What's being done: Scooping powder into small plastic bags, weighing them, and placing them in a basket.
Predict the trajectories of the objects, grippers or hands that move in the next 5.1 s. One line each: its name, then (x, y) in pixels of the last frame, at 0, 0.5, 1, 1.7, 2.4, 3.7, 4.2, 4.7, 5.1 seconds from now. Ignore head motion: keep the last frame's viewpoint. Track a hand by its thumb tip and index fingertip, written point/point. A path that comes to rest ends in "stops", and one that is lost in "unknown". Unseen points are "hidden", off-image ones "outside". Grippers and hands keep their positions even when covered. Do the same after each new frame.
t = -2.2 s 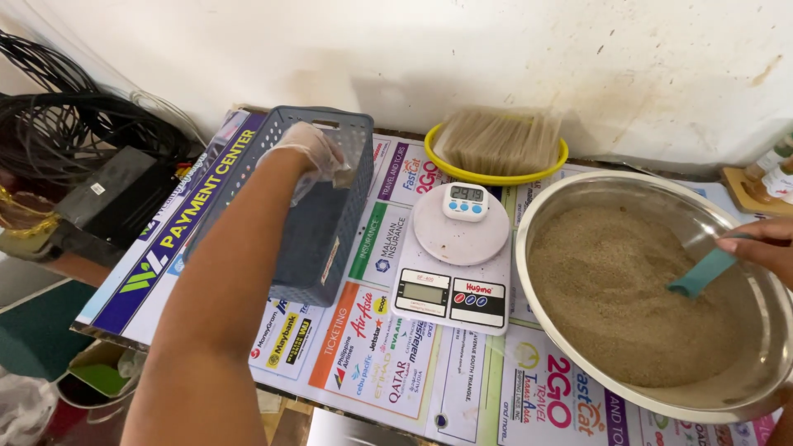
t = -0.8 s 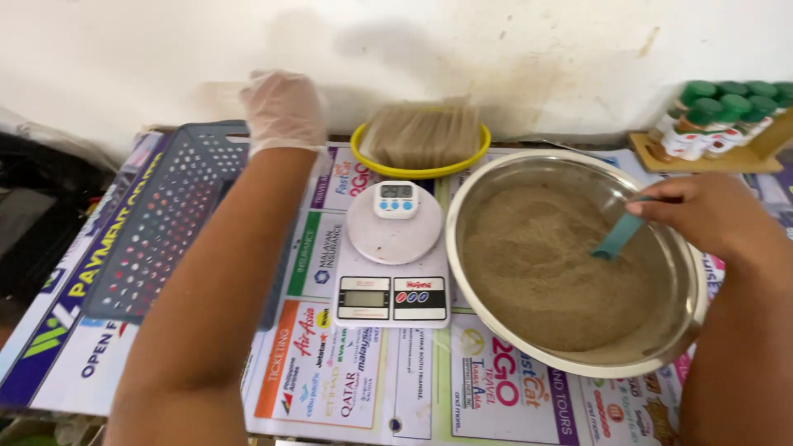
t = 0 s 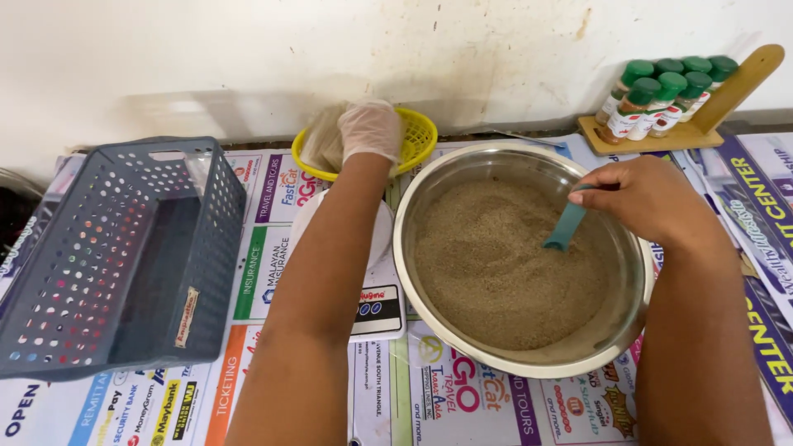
teal measuring scoop: (567, 221) (566, 222) (564, 220) (562, 210) (588, 171) (528, 199) (516, 204) (531, 201) (566, 190)
small clear plastic bag: hidden hidden (398, 109) (446, 183) (467, 202) (479, 211) (491, 219) stops
left hand: (391, 128)/(385, 126) (367, 116)/(384, 124) (400, 95)/(399, 106) (451, 196)/(448, 186) (470, 213)/(455, 216) (482, 217)/(489, 203) (479, 210)/(486, 196) (494, 261)/(495, 195) (488, 263)/(493, 209)
right hand: (574, 198)/(575, 198) (574, 197)/(576, 199) (571, 196)/(573, 197) (571, 189)/(570, 188) (638, 151)/(644, 144) (557, 175)/(562, 166) (541, 180)/(541, 190) (564, 186)/(566, 177) (617, 171)/(620, 157)

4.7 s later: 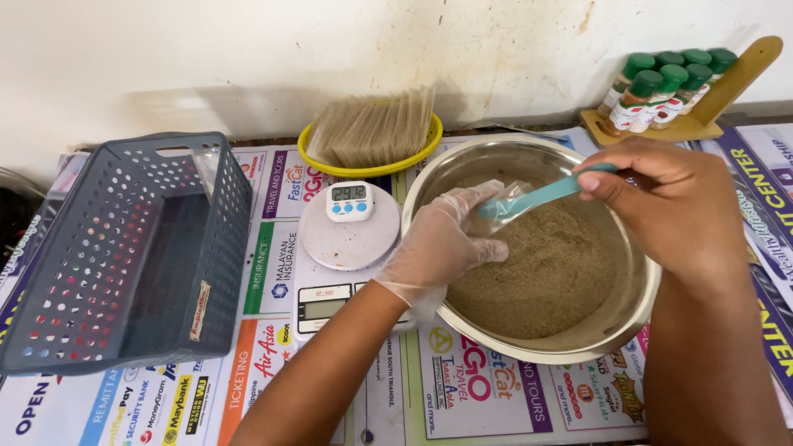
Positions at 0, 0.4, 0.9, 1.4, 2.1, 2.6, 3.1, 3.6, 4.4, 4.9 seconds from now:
teal measuring scoop: (545, 193) (580, 182) (557, 193) (576, 185) (590, 158) (567, 163) (541, 183) (602, 172) (572, 202) (569, 203)
small clear plastic bag: (498, 208) (497, 210) (500, 205) (499, 205) (499, 207) (499, 204) (478, 202) (461, 179) (483, 195) (480, 187)
left hand: (507, 254)/(506, 189) (500, 257)/(504, 202) (499, 255)/(495, 205) (499, 253)/(492, 207) (498, 256)/(488, 210) (500, 258)/(486, 208) (494, 239)/(486, 182) (471, 220)/(484, 177) (486, 222)/(496, 218) (481, 208)/(491, 212)
right hand: (579, 178)/(581, 168) (631, 162)/(634, 148) (585, 174)/(577, 175) (614, 161)/(602, 166) (636, 138)/(624, 134) (615, 137)/(606, 136) (606, 185)/(602, 171) (640, 155)/(629, 143) (593, 185)/(582, 187) (586, 187)/(575, 191)

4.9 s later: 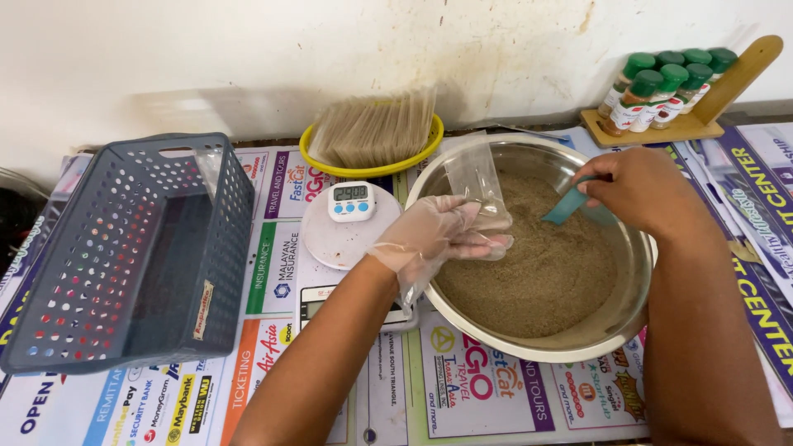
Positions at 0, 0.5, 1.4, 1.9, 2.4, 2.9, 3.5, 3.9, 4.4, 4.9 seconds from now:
small clear plastic bag: (478, 188) (477, 191) (455, 211) (273, 177) (183, 184) (211, 180) (213, 182) (214, 180) (206, 173) (206, 173)
left hand: (479, 209)/(490, 213) (480, 212)/(478, 201) (467, 210)/(476, 208) (266, 180)/(271, 173) (176, 197)/(188, 195) (185, 226)/(201, 200) (191, 230)/(202, 200) (185, 240)/(203, 196) (322, 113)/(320, 111) (409, 114)/(416, 86)
right hand: (584, 188)/(574, 192) (582, 188)/(572, 193) (580, 189)/(570, 194) (577, 185)/(572, 187) (580, 176)/(570, 171) (578, 175)/(569, 171) (577, 176)/(569, 172) (578, 176)/(570, 174) (586, 197)/(571, 188) (576, 191)/(567, 192)

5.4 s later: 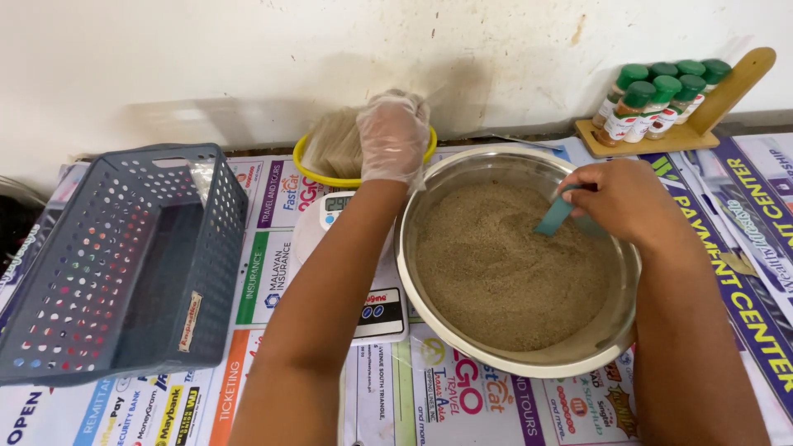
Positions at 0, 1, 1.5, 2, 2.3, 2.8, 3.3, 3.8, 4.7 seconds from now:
teal measuring scoop: (556, 213) (555, 182) (558, 205) (536, 211) (503, 226) (526, 207) (594, 172) (560, 208) (569, 176)
small clear plastic bag: hidden (481, 220) (479, 232) (480, 231) (484, 233) (502, 218) (493, 216) stops
left hand: (425, 108)/(429, 112) (476, 218)/(484, 222) (473, 226)/(477, 243) (483, 225)/(492, 224) (483, 219)/(493, 222) (486, 246)/(487, 179) (486, 244)/(475, 183) (486, 245)/(477, 190) (484, 250)/(475, 190)
right hand: (571, 201)/(561, 200) (587, 185)/(575, 172) (616, 194)/(609, 188) (572, 196)/(564, 185) (532, 206)/(527, 206) (562, 186)/(560, 189) (630, 152)/(626, 152) (594, 183)/(589, 190) (610, 153)/(603, 149)

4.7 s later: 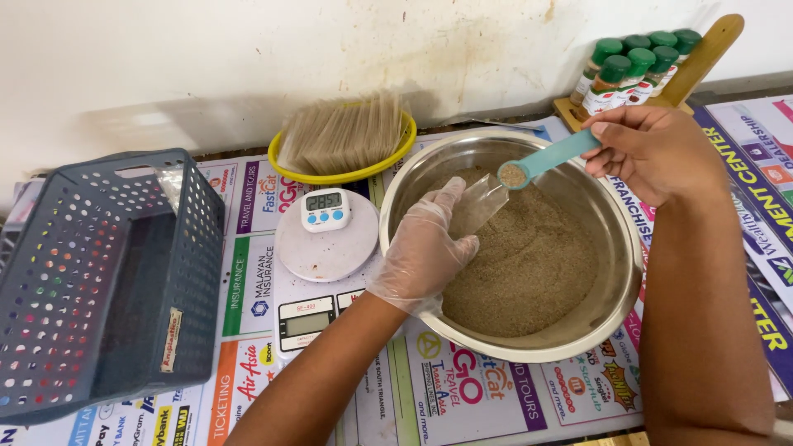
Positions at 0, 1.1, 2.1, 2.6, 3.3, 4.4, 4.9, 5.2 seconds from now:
teal measuring scoop: (554, 155) (543, 157) (536, 188) (521, 194) stops
small clear plastic bag: (478, 204) (474, 202) (417, 172) (455, 184) (454, 177) (462, 191) stops
left hand: (474, 238)/(460, 176) (473, 235)/(459, 172) (447, 210)/(452, 173) (470, 212)/(469, 197) (458, 208)/(467, 189) (471, 221)/(472, 205) (475, 231)/(472, 199) (476, 229)/(475, 208)
right hand: (593, 128)/(586, 125) (587, 132)/(584, 123) (565, 166)/(550, 169) (532, 165)/(524, 174) stops

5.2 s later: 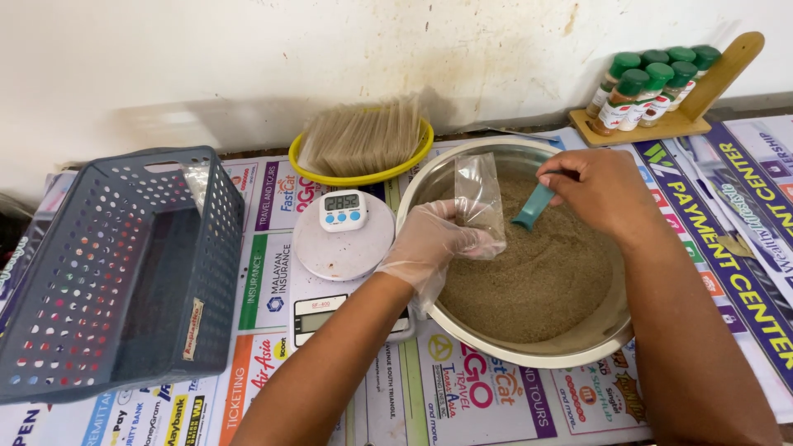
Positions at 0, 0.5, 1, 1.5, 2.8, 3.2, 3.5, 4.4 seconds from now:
small clear plastic bag: (480, 203) (480, 200) (489, 211) (482, 202) (320, 194) (145, 188) (168, 205) (205, 201)
left hand: (490, 236)/(489, 216) (483, 222)/(487, 212) (496, 237)/(487, 227) (477, 218)/(490, 207) (304, 203)/(320, 207) (144, 202)/(154, 197) (174, 224)/(175, 235) (207, 219)/(181, 214)
right hand: (546, 176)/(539, 185) (546, 176)/(538, 185) (546, 176)/(539, 184) (546, 176)/(538, 183) (544, 174)/(539, 177) (546, 168)/(540, 168) stops

